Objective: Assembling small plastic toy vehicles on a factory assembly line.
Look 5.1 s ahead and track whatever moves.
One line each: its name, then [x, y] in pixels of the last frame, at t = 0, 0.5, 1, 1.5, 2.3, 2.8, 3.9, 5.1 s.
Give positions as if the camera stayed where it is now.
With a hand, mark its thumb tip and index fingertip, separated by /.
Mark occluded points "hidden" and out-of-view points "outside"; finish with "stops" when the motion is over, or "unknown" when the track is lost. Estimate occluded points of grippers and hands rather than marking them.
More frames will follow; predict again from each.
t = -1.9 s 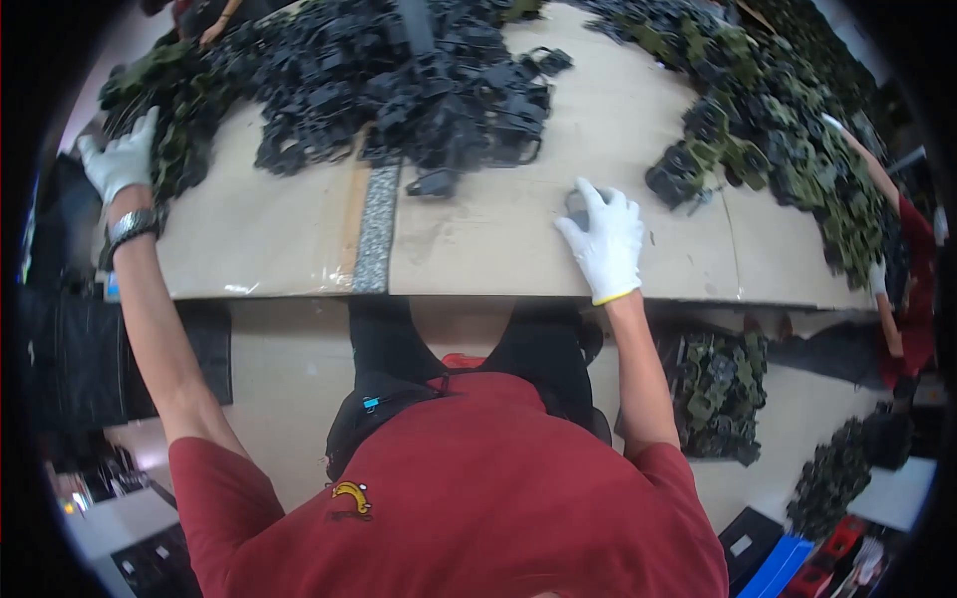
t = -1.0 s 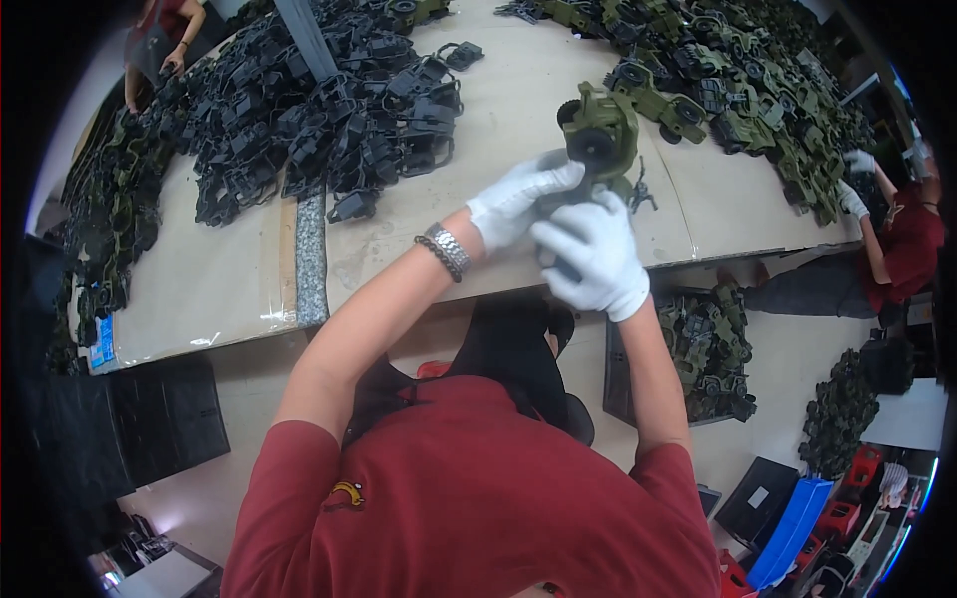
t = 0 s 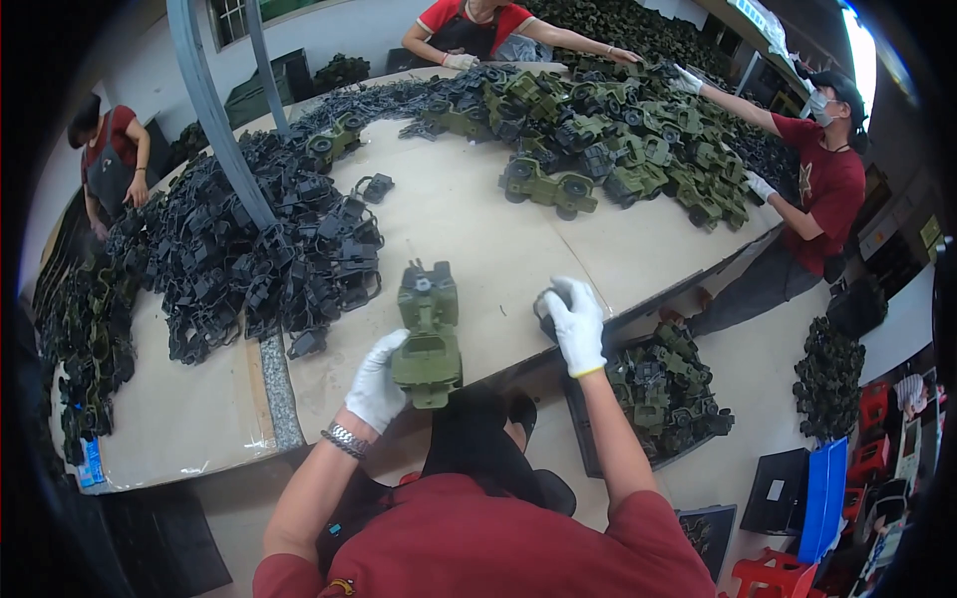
green toy military jeep: [428, 335] [383, 357] [364, 345] [360, 346] [314, 317] [329, 290] [363, 343] [345, 410]
dark gray plastic seat frame: [547, 308] [529, 299] [467, 351] [446, 377] [406, 361] [418, 329] [444, 372] [360, 439]
left hand: [402, 336]/[423, 329] [346, 390]/[406, 316] [373, 341]/[374, 326] [373, 352]/[370, 326] [324, 313]/[338, 298] [356, 280]/[353, 260] [384, 342]/[374, 319] [258, 374]/[278, 344]
right hand: [546, 299]/[558, 281] [521, 317]/[534, 282] [459, 375]/[456, 318] [441, 401]/[433, 343] [392, 402]/[391, 339] [399, 354]/[409, 287] [439, 406]/[423, 347] [350, 515]/[356, 315]

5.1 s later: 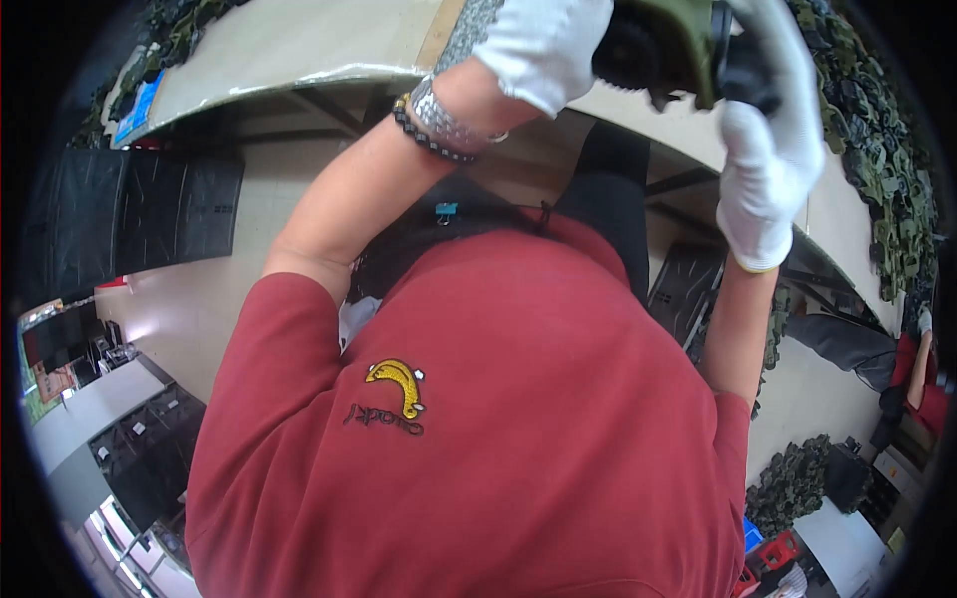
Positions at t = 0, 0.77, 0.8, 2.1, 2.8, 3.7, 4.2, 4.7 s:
green toy military jeep: [665, 45] [459, 10] [412, 1] [187, 77] [200, 38] outside hidden hidden
green toy military jeep: [817, 102] [817, 102] [817, 102] [763, 8] [746, 74] [746, 74] [741, 52] outside
dark gray plastic seat frame: [743, 67] [515, 7] outside hidden hidden hidden hidden hidden
left hand: outside outside outside [251, 13]/[200, 42] [231, 51]/[190, 58] [211, 9]/[206, 5] [215, 42]/[217, 44] outside
right hand: [724, 112]/[790, 2] [598, 43]/outside [606, 41]/outside outside/[779, 11] [759, 86]/[787, 68] [788, 133]/[817, 119] [757, 91]/[777, 79] [617, 36]/outside

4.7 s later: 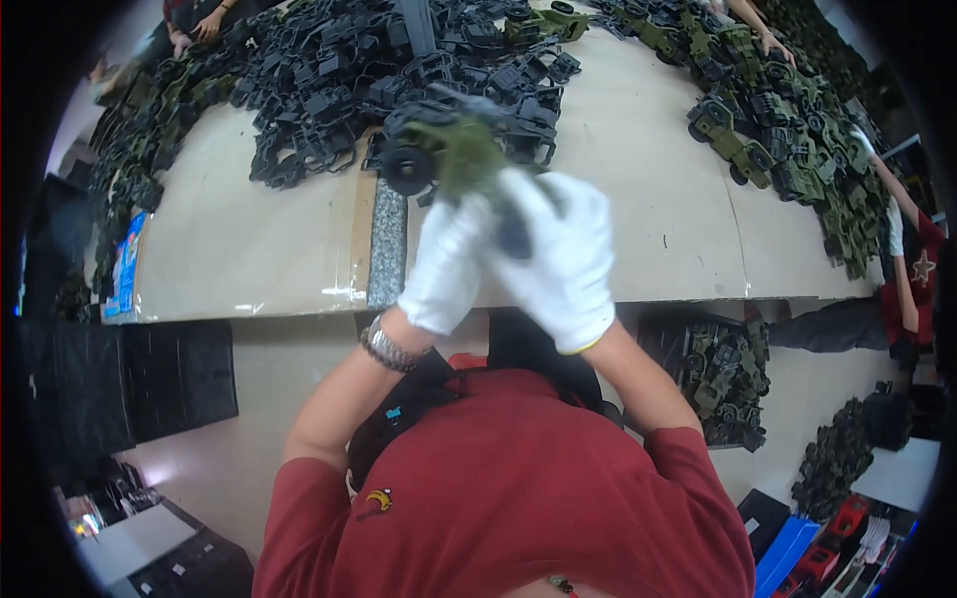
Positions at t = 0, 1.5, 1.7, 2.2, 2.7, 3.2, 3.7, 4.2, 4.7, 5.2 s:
green toy military jeep: [467, 157] [473, 216] [479, 213] [494, 185] [500, 191] [484, 213] [336, 182] hidden hidden hidden
green toy military jeep: [731, 142] [731, 142] [731, 142] [731, 142] [731, 142] [731, 142] [731, 142] [744, 186] [705, 177] [392, 192]
dark gray plastic seat frame: hidden [660, 173] [672, 214] [658, 211] [589, 251] [578, 216] [384, 155] hidden hidden hidden
left hand: [476, 191]/[498, 170] [463, 204]/[479, 182] [469, 200]/[487, 184] [512, 179]/[512, 166] [542, 220]/[536, 196] [476, 173]/[533, 185] [304, 149]/[329, 146] [372, 152]/[349, 126] [512, 220]/[513, 159] [414, 193]/[407, 164]
right hand: [507, 242]/[517, 177] [654, 186]/[654, 138] [684, 227]/[658, 175] [631, 219]/[653, 182] [568, 293]/[583, 219] [499, 307]/[572, 200] [650, 188]/[708, 149] [726, 196]/[759, 181] [682, 256]/[732, 194] [603, 182]/[593, 148]

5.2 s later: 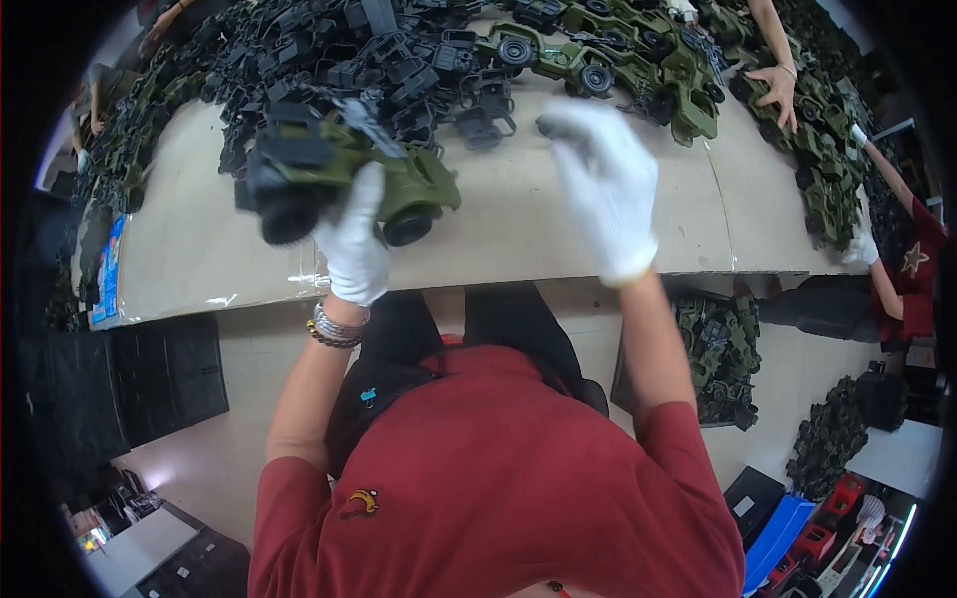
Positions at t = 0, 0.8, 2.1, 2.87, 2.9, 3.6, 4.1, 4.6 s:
green toy military jeep: [347, 172] [440, 198] [446, 168] [410, 212] [408, 208] hidden hidden hidden
green toy military jeep: [686, 93] [686, 93] [686, 93] [686, 93] [686, 93] [716, 92] [456, 174] [438, 181]
dark gray plastic seat frame: [556, 127] [589, 194] [533, 237] [488, 167] [486, 162] hidden hidden hidden
dark gray plastic seat frame: [607, 131] [607, 131] [607, 131] [607, 131] [607, 131] [607, 131] [604, 129] [604, 173]
left hand: [366, 171]/[361, 142] [419, 176]/[442, 153] [479, 214]/[466, 167] [392, 184]/[443, 177] [390, 184]/[439, 177] [377, 89]/[401, 82] [443, 141]/[478, 146] [438, 157]/[458, 152]
right hand: [565, 148]/[551, 112] [617, 173]/[616, 148] [514, 284]/[525, 182] [434, 239]/[467, 172] [432, 236]/[465, 169] [719, 110]/[741, 108] [587, 147]/[608, 107] [604, 158]/[612, 130]

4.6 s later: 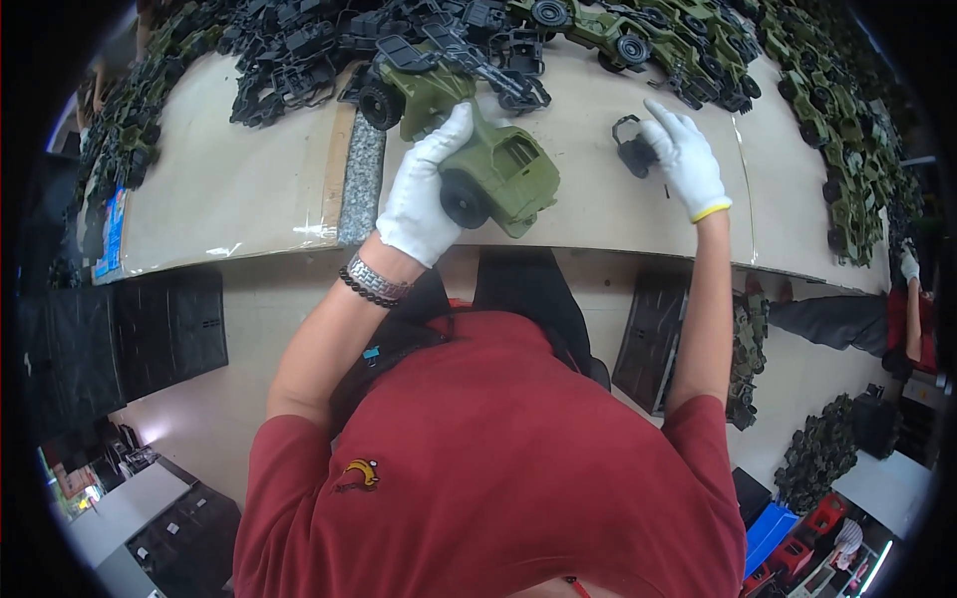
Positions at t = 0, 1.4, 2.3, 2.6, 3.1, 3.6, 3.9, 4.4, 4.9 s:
green toy military jeep: [461, 135] [460, 101] [261, 58] hidden hidden hidden hidden hidden hidden
green toy military jeep: [588, 30] [588, 30] [588, 30] [576, 15] [481, 140] [404, 157] [437, 154] [427, 117] [435, 107]
dark gray plastic seat frame: [634, 148] [564, 182] [298, 38] hidden hidden hidden hidden hidden hidden
dark gray plastic seat frame: [523, 89] [523, 89] [523, 89] [523, 89] [533, 89] [542, 90] [620, 133] [577, 143] [540, 167]
left hand: [463, 109]/[485, 107] [513, 133]/[511, 104] [210, 57]/[258, 43] [260, 33]/[285, 26] [429, 79]/[511, 79] [374, 126]/[424, 100] [422, 131]/[462, 118] [461, 114]/[461, 102] [487, 131]/[479, 109]
right hand: [636, 133]/[645, 106] [521, 236]/[559, 131] [560, 47]/outside [587, 28]/outside [545, 129]/[507, 94] [526, 102]/[553, 82] [628, 131]/[650, 131] [544, 182]/[559, 105] [511, 207]/[537, 120]

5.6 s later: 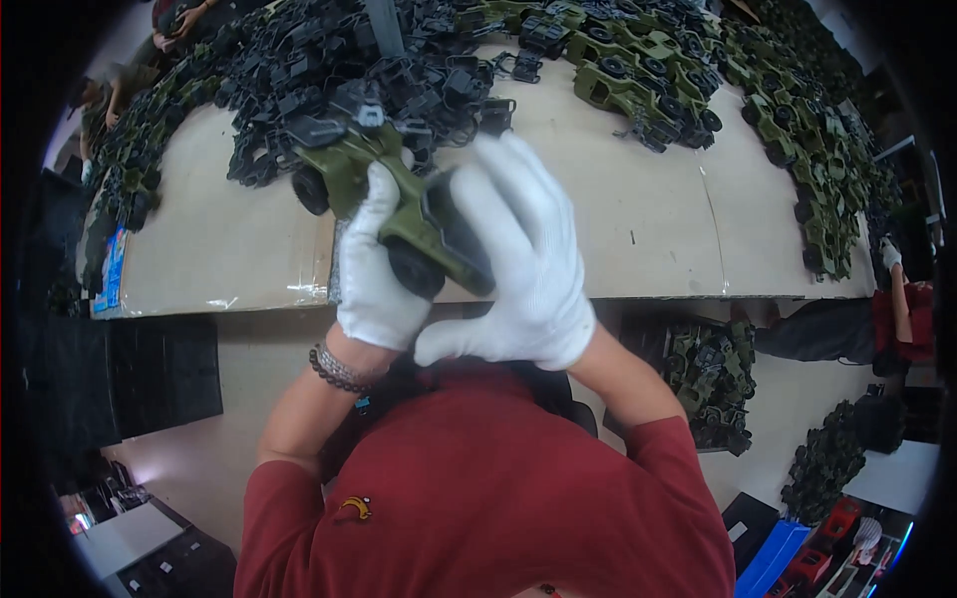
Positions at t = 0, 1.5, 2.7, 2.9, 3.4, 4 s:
green toy military jeep: [621, 102] [621, 139] [390, 266] [340, 269] [357, 241] [371, 203]
dark gray plastic seat frame: [495, 115] [495, 115] [483, 169] [472, 166] [482, 166] [503, 204]
left hand: [372, 167]/[440, 162] [552, 175]/[541, 164] [344, 267]/[412, 242] [278, 250]/[356, 236] [328, 221]/[371, 203] [392, 186]/[398, 175]
right hand: [415, 354]/[471, 168] [651, 167]/[652, 122] [483, 165]/[482, 137] [538, 165]/[536, 142] [476, 187]/[489, 155] [480, 235]/[489, 162]

